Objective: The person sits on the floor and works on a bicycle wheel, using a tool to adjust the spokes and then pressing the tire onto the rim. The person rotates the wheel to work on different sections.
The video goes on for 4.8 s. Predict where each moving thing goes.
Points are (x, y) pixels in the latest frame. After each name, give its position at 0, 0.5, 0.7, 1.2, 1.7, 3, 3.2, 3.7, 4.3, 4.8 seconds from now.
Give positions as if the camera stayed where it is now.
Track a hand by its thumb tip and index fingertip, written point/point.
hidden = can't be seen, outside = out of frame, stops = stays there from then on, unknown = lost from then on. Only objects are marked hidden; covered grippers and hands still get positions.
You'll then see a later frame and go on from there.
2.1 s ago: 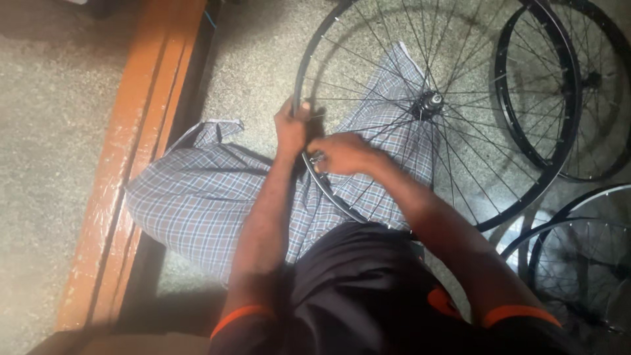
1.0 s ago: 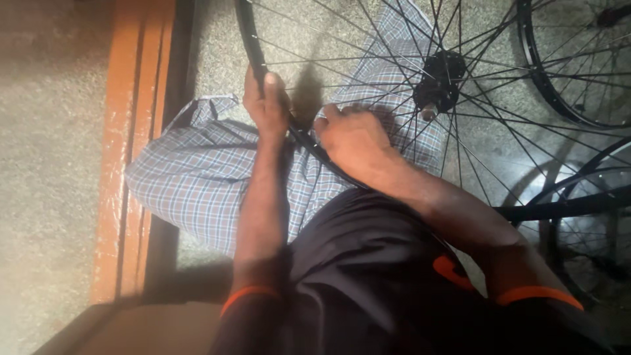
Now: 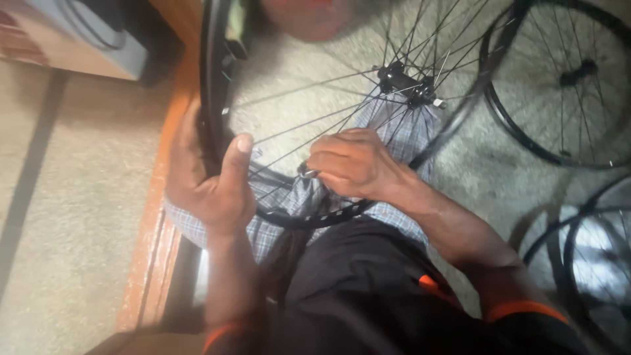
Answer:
black spoked bicycle wheel: (394, 84) (372, 44) (352, 55) (369, 43) (367, 50) (356, 37) (354, 41) (352, 51) (333, 70) (318, 58)
small metal spoke wrench: (307, 172) (339, 101) hidden hidden hidden (368, 40) hidden hidden hidden (360, 89)
left hand: (244, 136)/(205, 110) (340, 39)/outside (333, 69)/(282, 5) (336, 147)/(325, 84) (345, 154)/(332, 99) (355, 129)/(336, 84) (354, 126)/(331, 74) (339, 147)/(332, 96) (349, 165)/(329, 106) (345, 146)/(308, 70)
right hand: (322, 167)/(316, 164) (324, 99)/(324, 88) (319, 94)/(319, 88) (417, 20)/(402, 25) (395, 40)/(386, 42) (361, 47)/(361, 29) (363, 44)/(361, 41) (365, 56)/(357, 49) (337, 82)/(334, 72) (367, 92)/(364, 80)

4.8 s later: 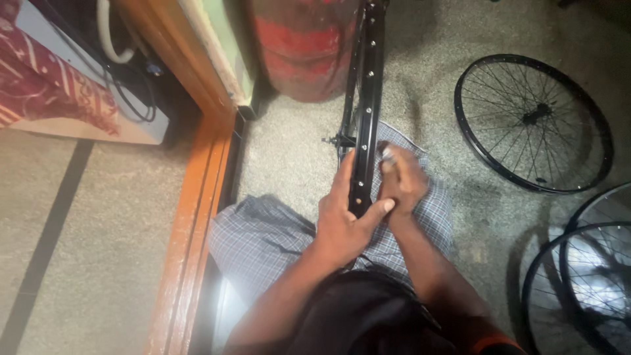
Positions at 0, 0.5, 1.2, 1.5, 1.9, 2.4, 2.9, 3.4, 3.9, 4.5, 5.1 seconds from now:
small metal spoke wrench: (386, 155) hidden hidden hidden hidden hidden hidden hidden (377, 168) (390, 146) (362, 162)
left hand: (389, 203)/(354, 149) (385, 187)/(361, 140) (390, 186)/(351, 136) (396, 196)/(358, 144) (387, 191)/(349, 142) (378, 196)/(339, 147) (384, 199)/(343, 146) (379, 195)/(340, 147) (384, 202)/(348, 149) (360, 213)/(343, 178) (369, 195)/(334, 144)
right hand: (392, 157)/(388, 148) (369, 161)/(363, 150) (369, 165)/(367, 153) (363, 176)/(355, 159) (372, 161)/(368, 155) (358, 153)/(358, 143) (367, 176)/(365, 172) (361, 149)/(347, 157) (372, 177)/(371, 169) (384, 157)/(390, 151) (357, 167)/(349, 160)

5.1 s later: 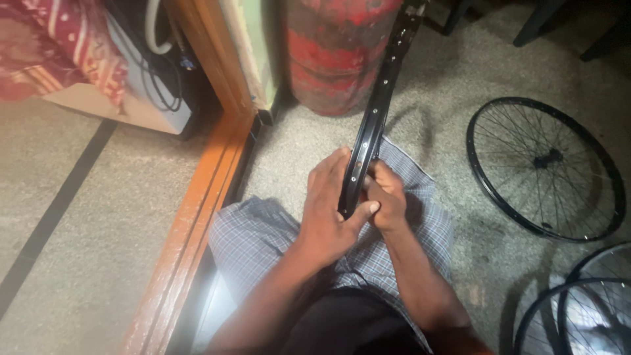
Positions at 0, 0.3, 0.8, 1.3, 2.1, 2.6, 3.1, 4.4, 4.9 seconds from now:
black spoked bicycle wheel: (366, 151) (358, 155) (383, 155) (392, 156) (394, 154) (394, 153) (392, 154) (388, 163) (390, 163)
left hand: (373, 207)/(346, 153) (374, 209)/(343, 157) (400, 220)/(367, 162) (408, 221)/(377, 167) (412, 217)/(381, 164) (412, 218)/(385, 162) (409, 214)/(380, 160) (399, 215)/(380, 162) (405, 222)/(385, 168)
right hand: (364, 181)/(357, 173) (362, 187)/(364, 170) (365, 184)/(371, 172) (388, 211)/(377, 184) (396, 197)/(398, 184) (402, 196)/(398, 174) (395, 185)/(394, 179) (402, 194)/(390, 187) (401, 188)/(397, 181)

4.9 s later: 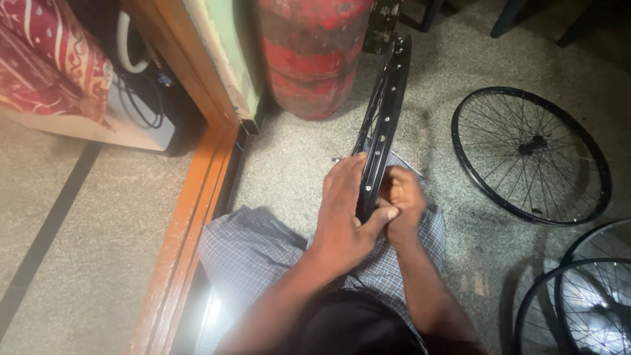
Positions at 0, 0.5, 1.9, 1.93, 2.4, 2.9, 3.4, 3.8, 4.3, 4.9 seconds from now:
black spoked bicycle wheel: (373, 158) (367, 156) (367, 152) (367, 152) (365, 160) (363, 159) (364, 159) (359, 149) (354, 156) (351, 156)
left hand: (393, 214)/(368, 162) (387, 211)/(352, 158) (379, 223)/(350, 173) (376, 222)/(351, 172) (377, 213)/(351, 157) (377, 213)/(348, 159) (383, 219)/(355, 163) (379, 207)/(343, 155) (373, 206)/(338, 150) (376, 206)/(339, 150)
right hand: (388, 182)/(384, 175) (382, 198)/(376, 201) (376, 183)/(374, 177) (376, 182)/(375, 176) (379, 157)/(375, 148) (376, 160)/(376, 150) (368, 159)/(376, 152) (383, 164)/(385, 155) (358, 176)/(351, 165) (361, 185)/(364, 167)

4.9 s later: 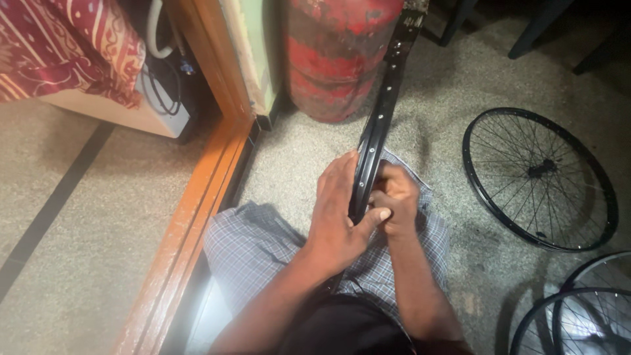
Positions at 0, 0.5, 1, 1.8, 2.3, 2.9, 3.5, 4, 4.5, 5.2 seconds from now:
left hand: (388, 214)/(356, 156) (389, 217)/(357, 162) (390, 216)/(355, 164) (389, 225)/(355, 164) (379, 228)/(366, 179) (382, 211)/(356, 154) (387, 221)/(354, 163) (392, 218)/(358, 161) (389, 225)/(355, 165) (388, 217)/(355, 162)
right hand: (370, 193)/(375, 176) (375, 199)/(370, 176) (381, 171)/(363, 173) (373, 187)/(371, 175) (368, 186)/(371, 177) (381, 196)/(377, 185) (382, 203)/(360, 178) (380, 197)/(359, 167) (373, 194)/(370, 168) (359, 180)/(361, 167)

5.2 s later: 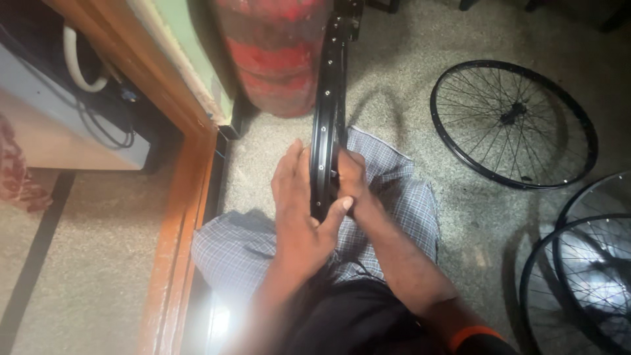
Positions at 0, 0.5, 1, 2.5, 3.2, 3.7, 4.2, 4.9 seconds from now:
black spoked bicycle wheel: (325, 150) (320, 155) (318, 158) (329, 160) (320, 159) (322, 156) (328, 163) (334, 160)
small metal spoke wrench: hidden (336, 167) (337, 178) hidden (335, 182) (332, 152) (344, 180) hidden
left hand: (348, 200)/(302, 152) (344, 196)/(297, 143) (344, 193)/(302, 139) (356, 202)/(311, 157) (344, 196)/(300, 165) (346, 205)/(301, 155) (350, 208)/(321, 163) (363, 206)/(316, 160)
right hand: (320, 167)/(319, 155) (333, 173)/(341, 164) (344, 169)/(325, 173) (338, 182)/(335, 179) (340, 173)/(331, 170) (328, 161)/(330, 151) (353, 172)/(338, 168) (341, 157)/(328, 168)

